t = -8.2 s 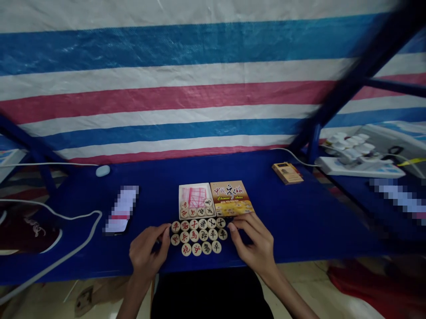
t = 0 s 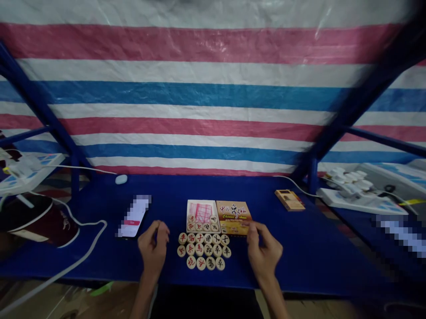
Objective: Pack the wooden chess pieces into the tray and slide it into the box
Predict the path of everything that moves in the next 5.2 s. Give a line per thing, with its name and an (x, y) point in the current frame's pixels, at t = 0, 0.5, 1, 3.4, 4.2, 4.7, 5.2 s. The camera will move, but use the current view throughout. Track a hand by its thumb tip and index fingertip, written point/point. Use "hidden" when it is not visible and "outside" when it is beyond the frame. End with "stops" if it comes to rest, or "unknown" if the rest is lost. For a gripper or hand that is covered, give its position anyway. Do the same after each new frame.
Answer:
round wooden chess piece, red character: (182, 238) (182, 238) (182, 238) (182, 238) (182, 238) (182, 239) (179, 229)
left hand: (161, 227)/(165, 240) (172, 245)/(172, 246) (181, 245)/(181, 235) (178, 240)/(179, 237) (183, 247)/(181, 236) (181, 245)/(181, 235) (180, 232)/(178, 225)
right hand: (253, 230)/(247, 229) (244, 251)/(241, 244) (231, 251)/(229, 240) unknown

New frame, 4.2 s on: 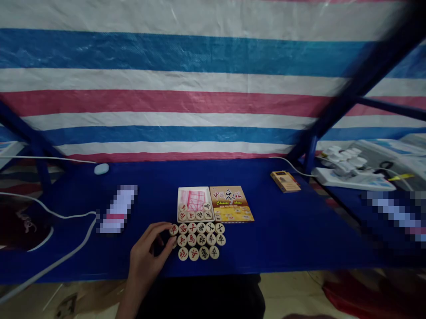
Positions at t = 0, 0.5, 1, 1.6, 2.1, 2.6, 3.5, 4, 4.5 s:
round wooden chess piece, red character: (174, 229) (172, 230) (167, 221) (185, 211) (187, 195) (187, 203) (189, 207) stops
round wooden chess piece, black character: (220, 228) (218, 229) (220, 220) (204, 206) (199, 195) (197, 203) (197, 206) stops
left hand: (172, 239)/(170, 228) (170, 237)/(170, 227) (168, 225)/(165, 217) (182, 216)/(179, 215) (184, 200)/(185, 194) (186, 206)/(187, 203) (185, 203)/(190, 203) (165, 231)/(171, 227) (168, 250)/(169, 243)

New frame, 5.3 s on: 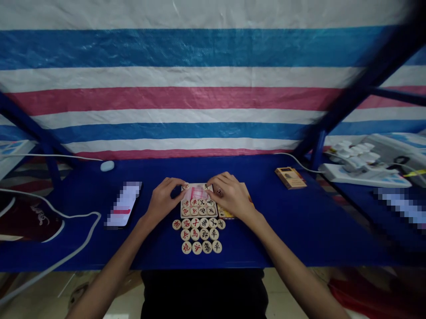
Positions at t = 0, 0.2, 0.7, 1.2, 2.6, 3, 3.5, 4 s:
round wooden chess piece, red character: (176, 225) (176, 225) (176, 225) (176, 225) (174, 222) (193, 207) (193, 210) (192, 211)
round wooden chess piece, black character: (221, 224) (221, 224) (221, 224) (221, 224) (223, 222) (203, 209) stops
left hand: (185, 190)/(187, 187) (184, 194)/(186, 191) (186, 196)/(190, 194) (190, 201)/(195, 200) (173, 230)/(167, 233) (191, 213)/(186, 216) (191, 218)/(183, 223) (191, 218)/(183, 224)
right hand: (210, 189)/(209, 187) (212, 193)/(210, 193) (212, 195)/(208, 196) (208, 198)/(199, 197) (226, 228)/(224, 222) (206, 214)/(208, 212) (206, 220)/(207, 218) (206, 219)/(207, 221)

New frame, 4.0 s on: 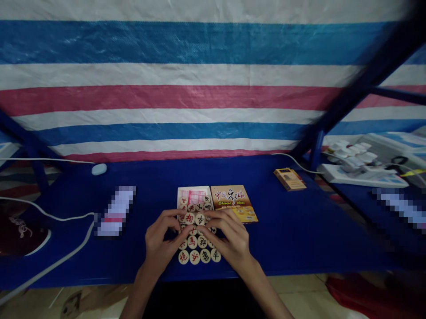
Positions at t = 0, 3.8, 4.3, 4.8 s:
round wooden chess piece, red character: (189, 218) (191, 200) stops
round wooden chess piece, black character: (200, 219) (199, 199) stops
round wooden chess piece, red character: (183, 257) (183, 257) (184, 259) (193, 214)
round wooden chess piece, black character: (216, 255) (216, 255) (215, 256) (203, 212)
left hand: (188, 226)/(179, 233) (176, 271)/(175, 258) (181, 267)/(182, 266) (190, 223)/(188, 222)
right hand: (204, 227)/(205, 229) (235, 258)/(229, 248) (222, 267)/(217, 258) (208, 220)/(208, 216)

